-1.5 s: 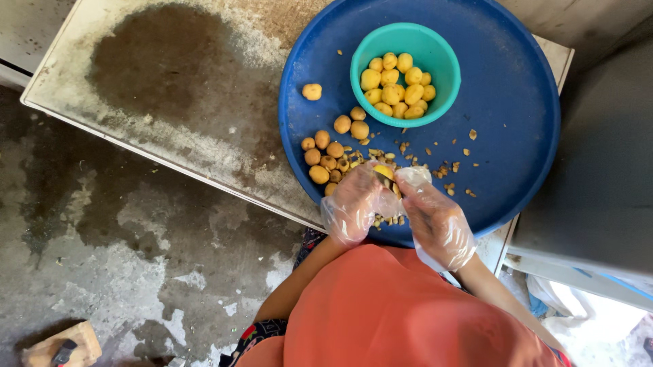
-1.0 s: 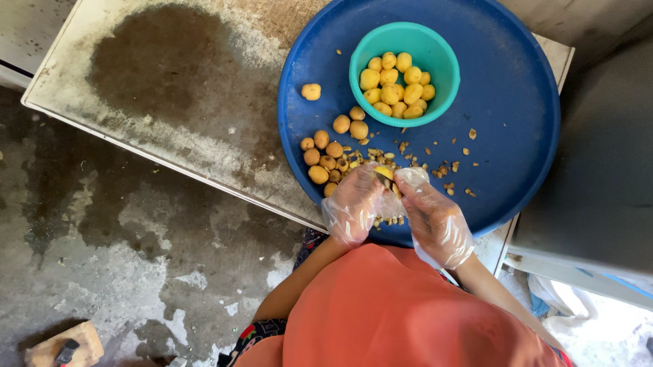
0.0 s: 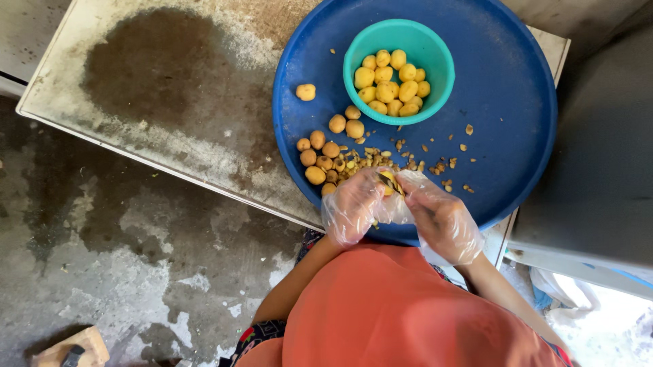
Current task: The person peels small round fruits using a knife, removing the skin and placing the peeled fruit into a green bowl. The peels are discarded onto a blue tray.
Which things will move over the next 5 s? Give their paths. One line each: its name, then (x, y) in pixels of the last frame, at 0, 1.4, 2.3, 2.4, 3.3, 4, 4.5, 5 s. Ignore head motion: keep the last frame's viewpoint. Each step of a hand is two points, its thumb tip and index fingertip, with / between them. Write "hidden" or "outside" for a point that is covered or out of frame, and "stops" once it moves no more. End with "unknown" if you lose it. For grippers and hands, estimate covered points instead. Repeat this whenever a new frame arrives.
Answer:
small paring knife: (391, 183) (393, 183) (401, 180) (418, 179) hidden (429, 188) (427, 168) (425, 146)
small round yellow peeled fruit: (387, 180) (388, 176) (388, 182) (388, 179) (392, 71) stops
small round tan fruit: (354, 128) (354, 128) (354, 128) (354, 128) (354, 128) (366, 146) (375, 159) (387, 148)
left hand: (382, 189)/(388, 173) (375, 179)/(391, 170) (374, 176)/(392, 174) (386, 181)/(391, 170) (334, 134)/(337, 129) (358, 143)/(361, 137) (369, 155)/(369, 151) (380, 141)/(390, 146)
right hand: (409, 201)/(402, 188) (411, 202)/(404, 180) (419, 199)/(411, 182) (424, 190)/(423, 198) (441, 198)/(431, 192) (446, 196)/(444, 217) (431, 179)/(421, 168) (441, 157)/(438, 157)

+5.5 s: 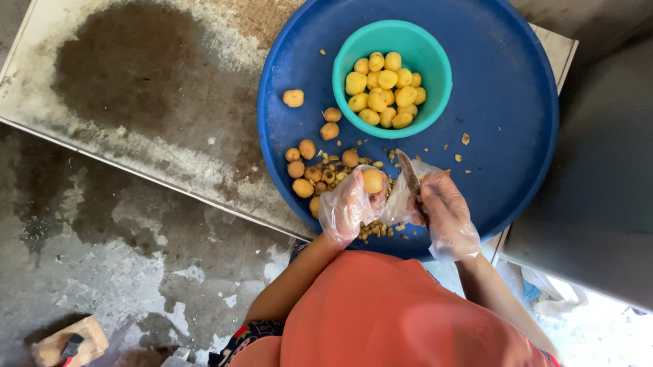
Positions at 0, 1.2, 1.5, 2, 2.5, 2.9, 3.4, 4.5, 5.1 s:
small paring knife: (409, 175) (375, 224) (394, 208) (377, 224) (373, 219) (395, 214) (404, 210) (353, 231) (358, 227)
small round tan fruit: (371, 181) (373, 196) (371, 206) (374, 201) (374, 203) (376, 207) (373, 208) (363, 200) (367, 199)
left hand: (374, 184)/(366, 174) (366, 197)/(370, 189) (377, 206)/(369, 193) (359, 188)/(382, 197) (366, 190)/(380, 203) (371, 197)/(379, 197) (374, 204)/(371, 200) (356, 192)/(368, 197) (366, 201)/(363, 196)
right hand: (427, 190)/(420, 190) (393, 235)/(389, 231) (409, 220)/(406, 218) (397, 238)/(395, 232) (397, 232)/(389, 223) (410, 223)/(407, 217) (415, 222)/(417, 220) (370, 235)/(376, 230) (378, 233)/(372, 223)

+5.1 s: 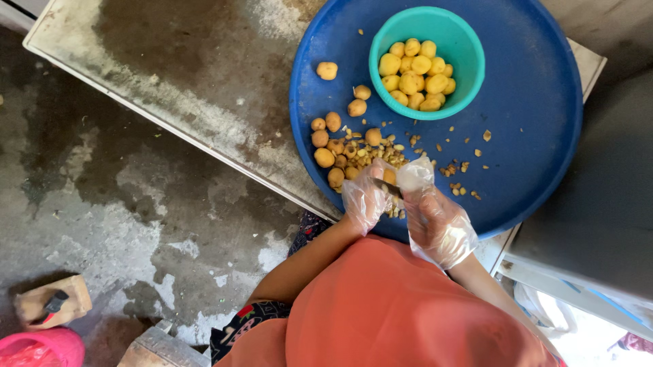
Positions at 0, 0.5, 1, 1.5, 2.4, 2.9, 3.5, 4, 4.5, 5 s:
small paring knife: (390, 188) (414, 171) (390, 187) (392, 187) (387, 180) (389, 178) (406, 175) (405, 180) (393, 184) (402, 186)
small round tan fruit: (389, 177) (383, 181) (388, 178) (390, 181) (390, 163) (391, 164) (381, 173) (388, 180) stops
left hand: (387, 180)/(385, 175) (381, 185)/(382, 177) (386, 181)/(385, 175) (396, 184)/(394, 184) (392, 187)/(375, 150) (391, 172)/(382, 155) (392, 172)/(379, 158) (384, 161)/(402, 174) (399, 185)/(389, 171) (400, 187)/(396, 168)
right hand: (407, 197)/(405, 183) (428, 186)/(430, 180) (413, 194)/(410, 178) (413, 198)/(412, 183) (401, 186)/(407, 169) (411, 185)/(408, 172) (421, 186)/(423, 183) (417, 187)/(415, 172) (412, 194)/(417, 189) (414, 197)/(431, 188)

